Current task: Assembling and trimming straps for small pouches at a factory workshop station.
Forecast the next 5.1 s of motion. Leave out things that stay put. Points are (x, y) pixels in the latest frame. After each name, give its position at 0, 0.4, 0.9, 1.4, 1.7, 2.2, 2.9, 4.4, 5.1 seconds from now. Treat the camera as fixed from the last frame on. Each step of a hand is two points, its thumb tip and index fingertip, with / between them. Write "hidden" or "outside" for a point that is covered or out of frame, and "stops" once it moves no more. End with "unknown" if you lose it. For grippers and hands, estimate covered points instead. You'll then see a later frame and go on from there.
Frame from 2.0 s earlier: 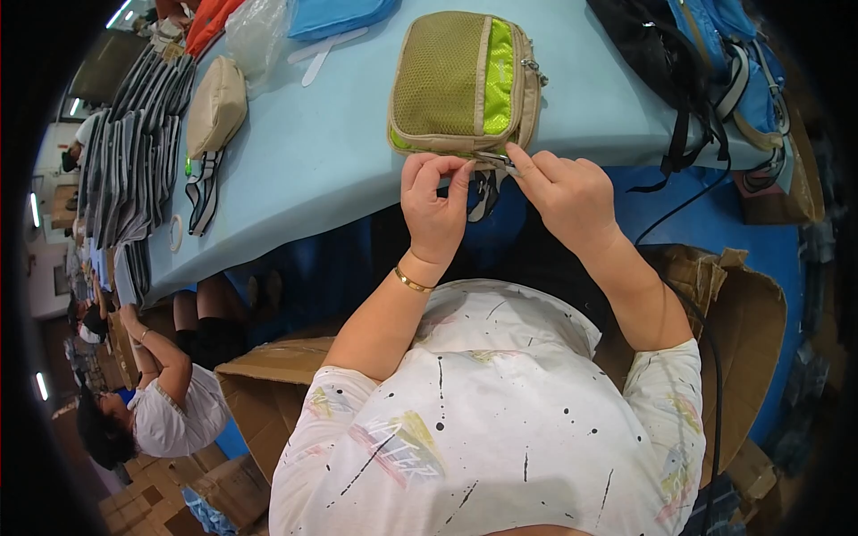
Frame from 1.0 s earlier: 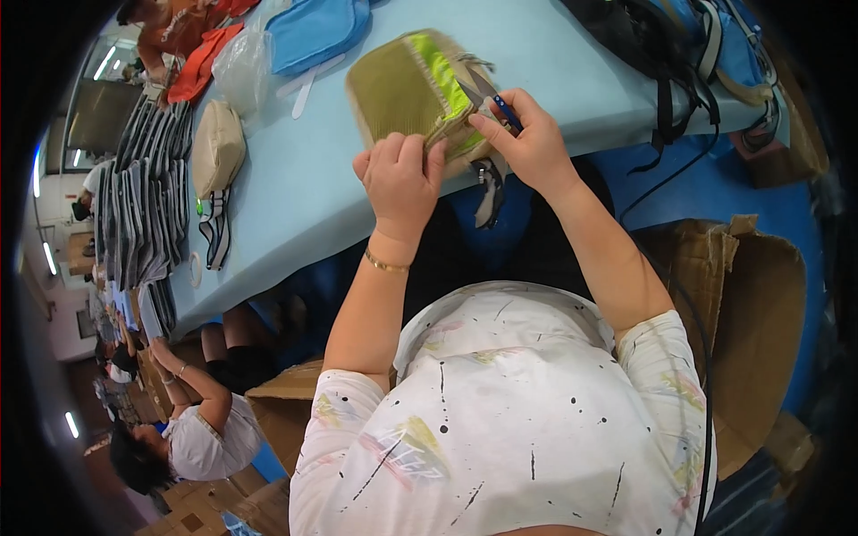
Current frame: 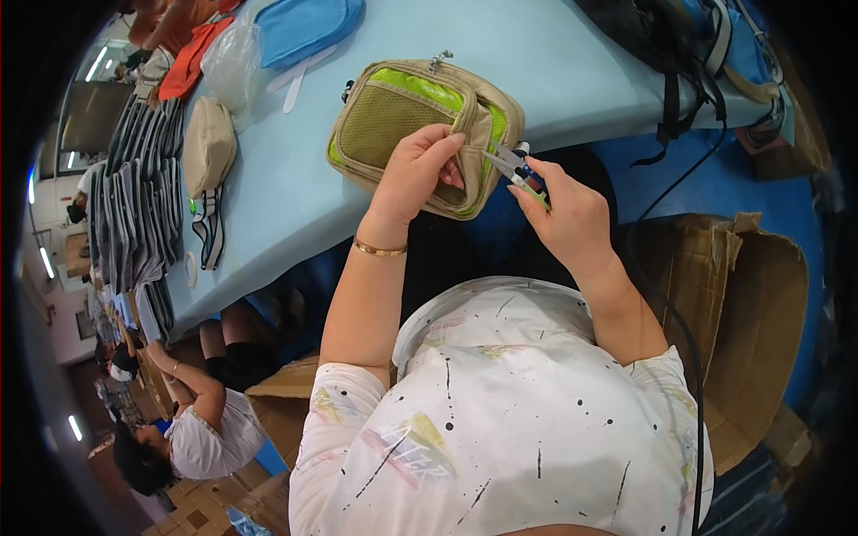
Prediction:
beige and green pouch with striped strap: (422, 134) (424, 133) (424, 134) (424, 134) (424, 134) (424, 136) (427, 138) (394, 122) (395, 120)
blue and green thread snips: (516, 173) (511, 170) (516, 170) (515, 170) (527, 173) (533, 166) (556, 154) (489, 148) (485, 139)
left hand: (459, 136)/(467, 146) (462, 139)/(473, 145) (465, 138)/(474, 150) (467, 138)/(476, 149) (466, 137)/(475, 148) (466, 138)/(475, 149) (508, 189)/(521, 164) (446, 129)/(447, 125) (451, 130)/(451, 124)
right hand: (517, 191)/(533, 164) (513, 187)/(531, 170) (517, 188)/(532, 170) (519, 185)/(533, 170) (524, 186)/(539, 173) (529, 177)/(544, 164) (531, 166)/(550, 151) (496, 167)/(501, 135) (502, 160)/(507, 144)

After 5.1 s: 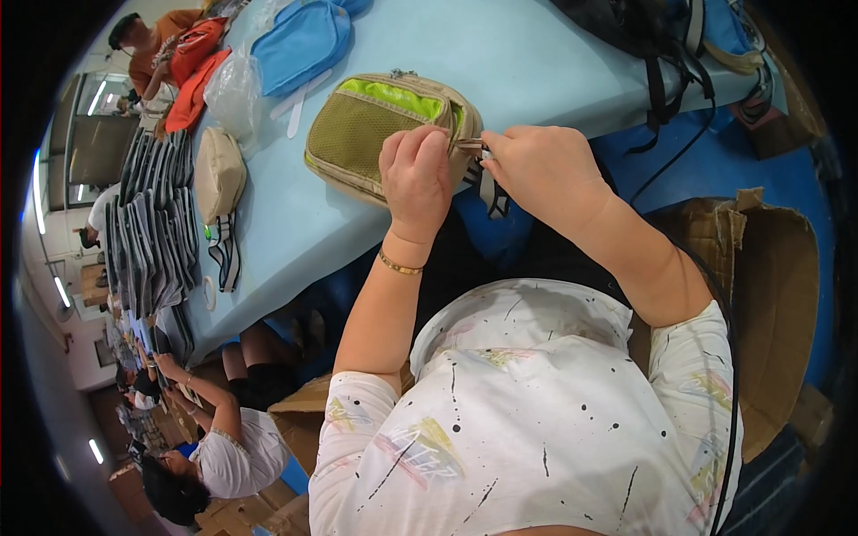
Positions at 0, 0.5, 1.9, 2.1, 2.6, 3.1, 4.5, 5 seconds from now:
beige and green pouch with striped strap: (390, 137) (390, 138) (402, 139) (403, 141) (410, 151) (419, 154) (417, 172) (443, 268)
blue and green thread snips: (477, 146) (493, 144) (535, 135) (537, 146) (545, 142) (516, 119) (521, 162) (494, 191)
left hand: (444, 140)/(444, 135) (441, 142)/(440, 139) (420, 206)/(429, 195) (422, 198)/(423, 185) (440, 221)/(425, 192) (397, 203)/(396, 206) (369, 211)/(382, 200) (410, 253)/(405, 260)
right hand: (496, 164)/(499, 149) (501, 163)/(500, 139) (509, 150)/(529, 133) (513, 161)/(533, 142) (520, 154)/(536, 134) (500, 136)/(520, 125) (504, 178)/(517, 165) (474, 208)/(484, 181)

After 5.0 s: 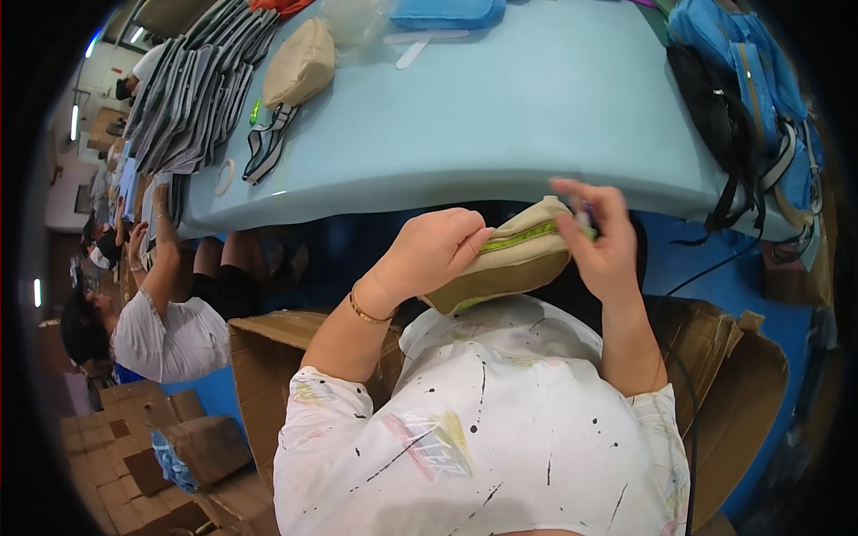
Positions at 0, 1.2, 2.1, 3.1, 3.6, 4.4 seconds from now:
beige and green pouch with striped strap: (507, 257) (482, 282) (492, 280) (497, 280) (494, 269) (399, 138)
blue and green thread snips: (583, 214) (535, 230) (538, 231) (535, 230) (555, 181) (627, 130)
left hand: (483, 229)/(470, 233) (477, 259)/(476, 265) (485, 277)/(488, 254) (478, 272)/(482, 268) (457, 270)/(470, 260) (329, 156)/(337, 130)
right hand: (560, 220)/(578, 202) (520, 243)/(540, 233) (523, 242)/(542, 235) (521, 242)/(540, 236) (540, 197)/(558, 177) (518, 216)/(506, 196)

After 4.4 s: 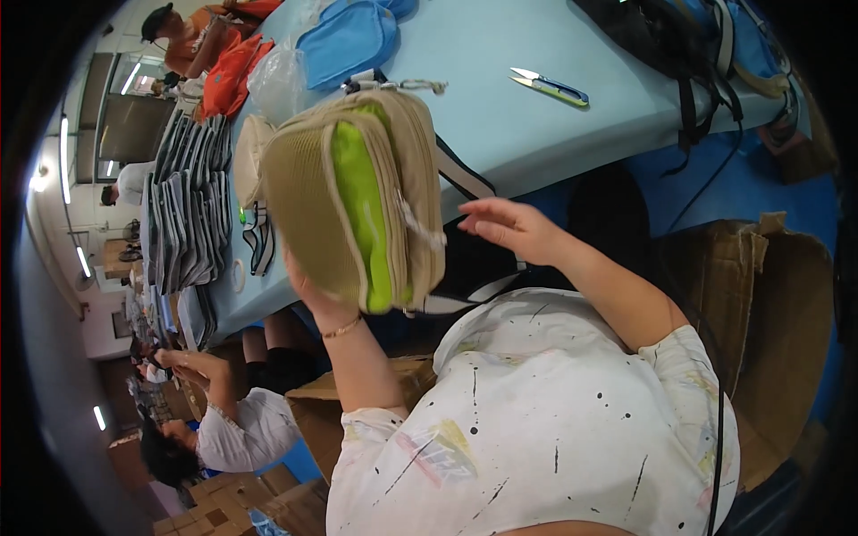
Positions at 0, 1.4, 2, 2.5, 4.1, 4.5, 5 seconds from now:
beige and green pouch with striped strap: (355, 198) (409, 186) (414, 182) (407, 181) (378, 173) (374, 174) (386, 135)
blue and green thread snips: (551, 87) (551, 87) (551, 87) (551, 87) (551, 87) (551, 87) (563, 72)
left hand: (304, 239)/(302, 213) (453, 214)/(401, 168) (462, 211)/(435, 171) (458, 205)/(427, 160) (398, 216)/(397, 185) (390, 221)/(394, 182) (391, 183)/(380, 155)
right hand: (481, 224)/(467, 208) (432, 118)/(437, 117) (391, 100)/(390, 102) (440, 127)/(430, 93) (530, 115)/(534, 103) (497, 193)/(487, 166) (448, 20)/outside

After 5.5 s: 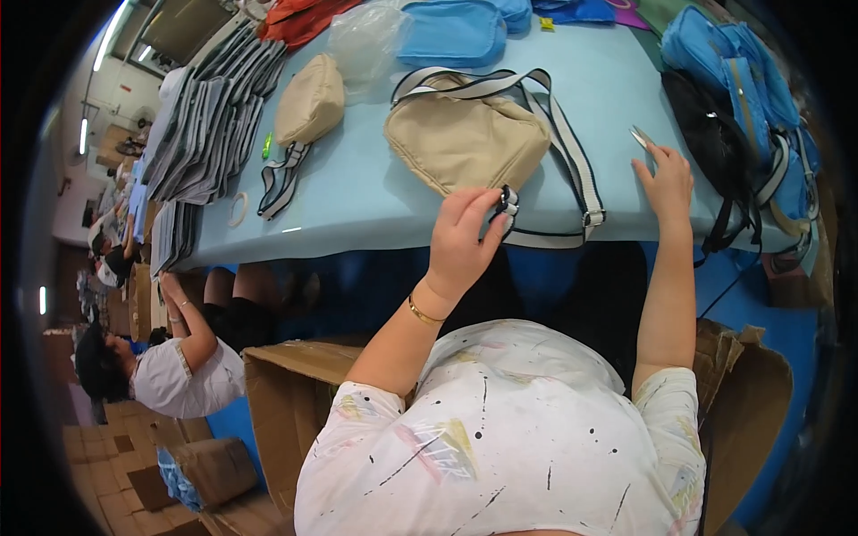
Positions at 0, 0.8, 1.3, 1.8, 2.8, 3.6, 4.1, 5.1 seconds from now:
blue and green thread snips: (643, 145) (542, 203) (519, 201) (519, 202) (518, 204) (522, 213) (629, 148) (639, 159)
left hand: (500, 213)/(494, 194) (473, 193)/(478, 181) (470, 186)/(476, 175) (469, 187)/(476, 177) (475, 197)/(479, 189) (464, 222)/(455, 224) (496, 248)/(479, 228) (505, 219)/(513, 187)
right hand: (642, 160)/(653, 144) (540, 218)/(551, 186) (520, 221)/(527, 190) (521, 221)/(526, 192) (522, 226)/(525, 198) (529, 232)/(538, 197) (629, 153)/(642, 134) (561, 256)/(566, 222)

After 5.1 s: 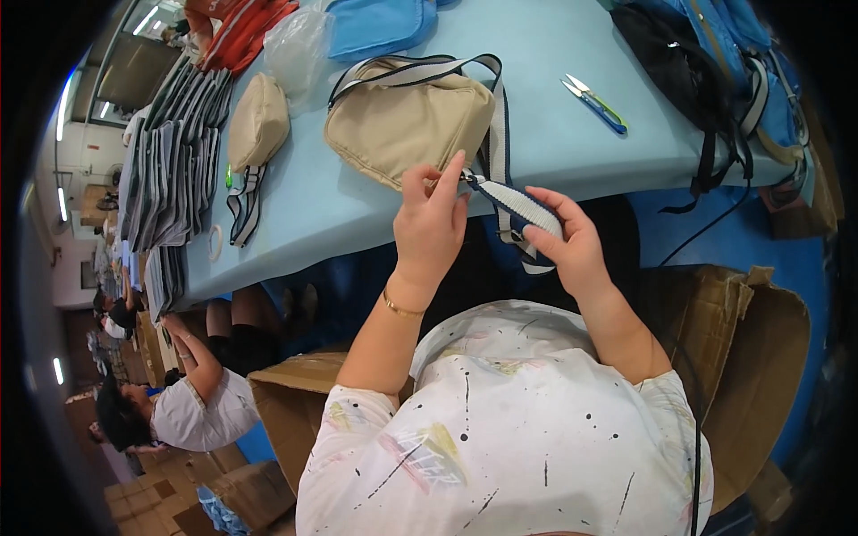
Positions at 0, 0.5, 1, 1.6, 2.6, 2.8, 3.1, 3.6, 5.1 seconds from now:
blue and green thread snips: (595, 103) (595, 103) (595, 103) (590, 99) (547, 104) (506, 29) (517, 100) (488, 169) (489, 172)
left hand: (462, 198)/(460, 163) (464, 172)/(458, 149) (444, 208)/(447, 193) (470, 178)/(473, 165) (468, 169)/(472, 159) (466, 165)/(470, 158) (460, 165)/(467, 158) (453, 171)/(462, 155) (453, 171)/(461, 155)
right hand: (528, 227)/(529, 189) (595, 144)/(587, 129) (540, 130)/(530, 127) (592, 105)/(595, 92) (525, 122)/(543, 120) (507, 52)/(538, 49) (506, 118)/(523, 101) (498, 184)/(495, 147) (501, 180)/(502, 156)

